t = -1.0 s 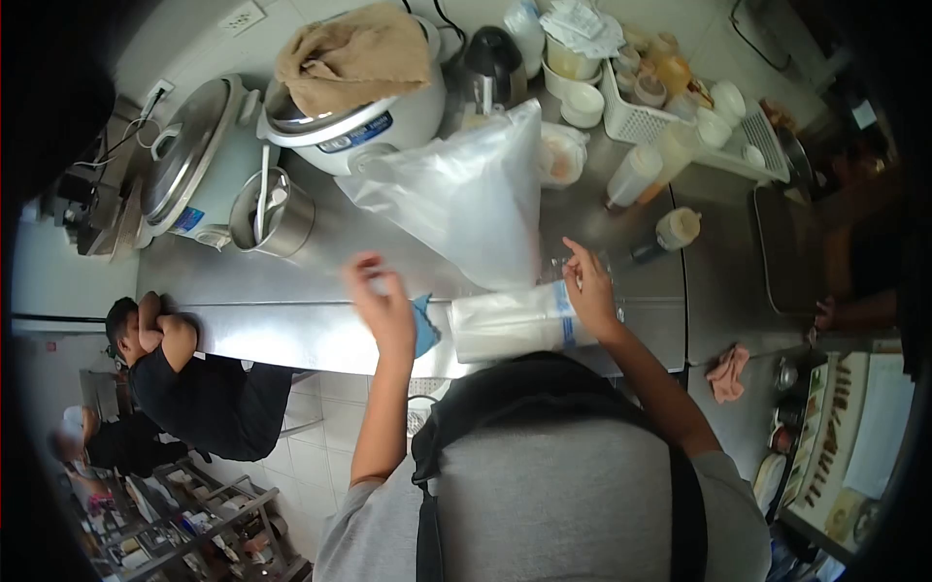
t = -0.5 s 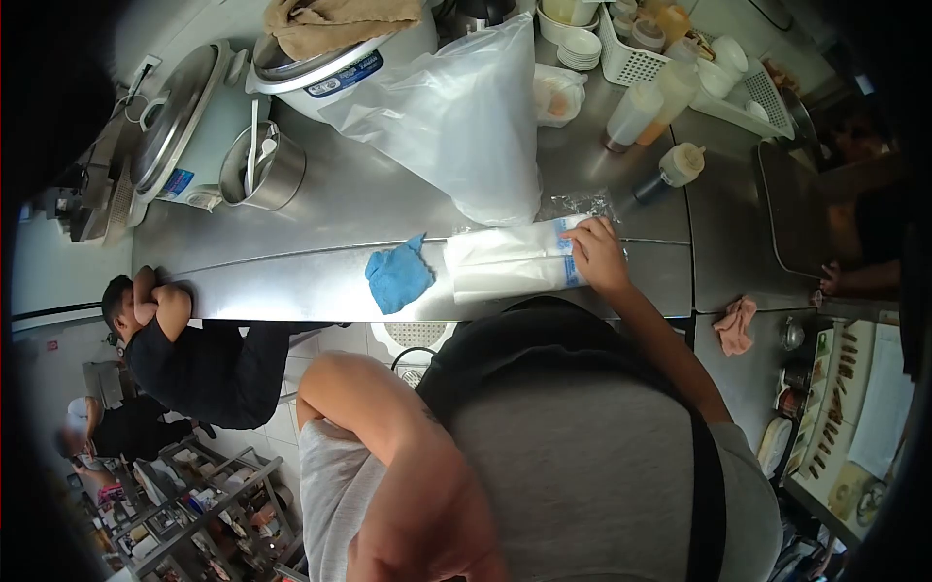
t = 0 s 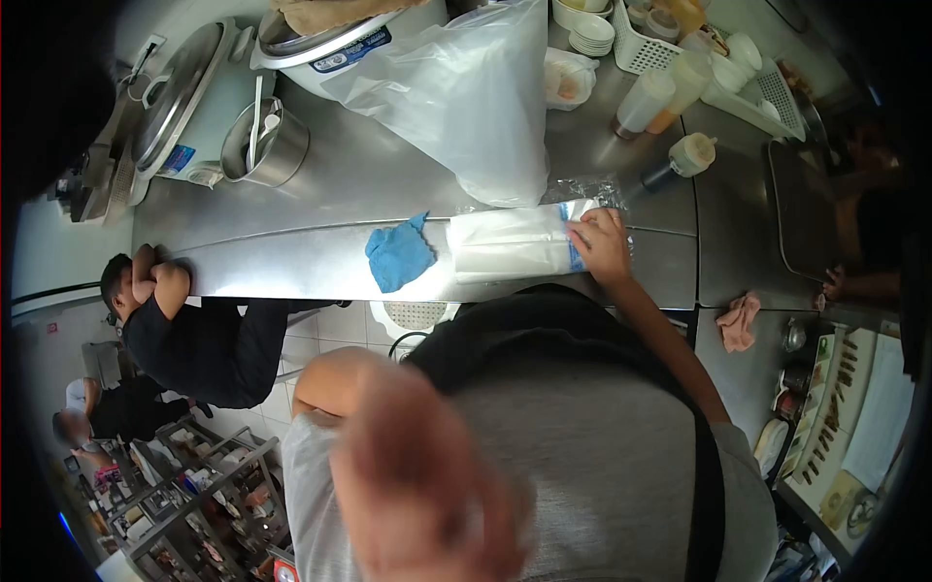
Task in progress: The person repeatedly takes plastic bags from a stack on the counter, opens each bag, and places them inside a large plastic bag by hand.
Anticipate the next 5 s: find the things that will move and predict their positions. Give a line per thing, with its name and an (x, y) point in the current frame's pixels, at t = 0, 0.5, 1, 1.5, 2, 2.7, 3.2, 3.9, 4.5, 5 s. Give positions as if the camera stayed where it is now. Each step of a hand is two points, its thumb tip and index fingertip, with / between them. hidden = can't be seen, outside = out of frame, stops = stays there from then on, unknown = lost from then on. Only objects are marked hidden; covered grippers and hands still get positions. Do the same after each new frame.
clear plastic bag: hidden (534, 225) (554, 205) (518, 181) (399, 85) (485, 88) (485, 113) (476, 87) stops
blue cloth: (399, 253) (399, 253) (399, 253) (399, 253) (399, 253) (399, 253) (399, 253) (420, 240) (421, 240) (388, 236)
left hand: (516, 486)/(504, 481) (480, 230)/(477, 225) (482, 194)/(482, 196) (425, 140)/(438, 153) (387, 78)/(413, 69) (465, 177)/(472, 169) (490, 174)/(489, 154) (416, 249)/(405, 236) (403, 240)/(405, 228) (490, 244)/(489, 238)
right hand: (573, 237)/(575, 227) (585, 233)/(592, 226) (627, 183)/(622, 191) (591, 185)/(590, 217) (569, 18)/(554, 21) (560, 160)/(558, 138) (545, 170)/(540, 147) (514, 241)/(503, 216) (482, 252)/(496, 240) (586, 230)/(593, 230)

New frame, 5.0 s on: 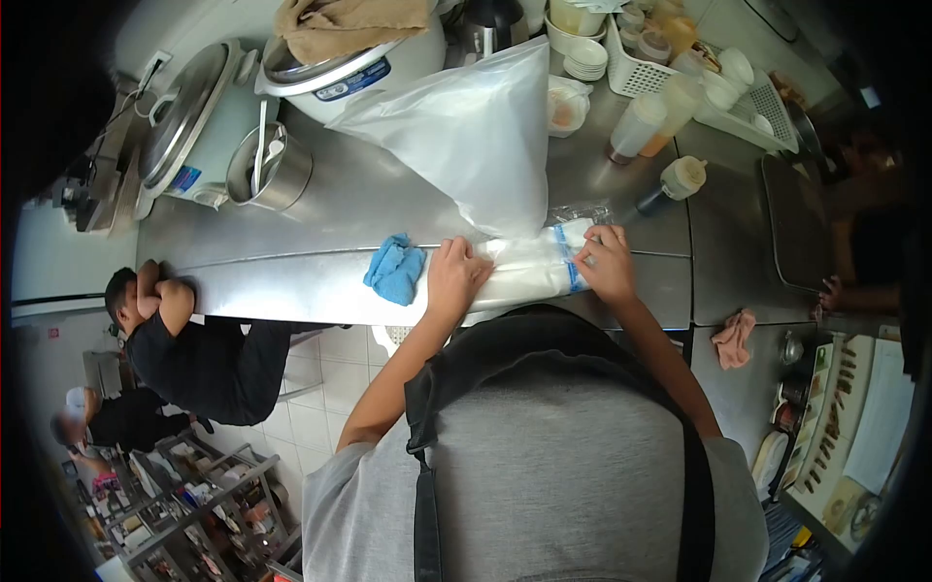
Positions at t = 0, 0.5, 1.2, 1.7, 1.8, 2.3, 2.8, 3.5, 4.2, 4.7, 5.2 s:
clear plastic bag: hidden (543, 262) (531, 257) (541, 208) (519, 172) (468, 111) (490, 148) (475, 141) (470, 131) stops
pink cloth: (732, 338) (732, 338) (732, 338) (732, 338) (732, 338) (732, 338) (732, 338) (732, 338) (732, 331) (659, 264) (664, 262)
left hand: (487, 271)/(486, 266) (483, 249)/(488, 231) (467, 219)/(466, 244) (449, 154)/(475, 170) (405, 110)/(440, 115) (447, 164)/(469, 163) (466, 198)/(473, 193) (465, 201)/(466, 189) (391, 262)/(375, 263) (493, 269)/(491, 255) (486, 265)/(488, 230)
right hand: (580, 256)/(587, 256) (606, 262)/(609, 250) (616, 226)/(620, 243) (635, 56)/(652, 113) (605, 13)/(578, 23) (539, 143)/(528, 155) (559, 192)/(557, 168) (540, 185)/(535, 158) (730, 327)/(739, 324) (658, 256)/(666, 249) (565, 270)/(562, 239)

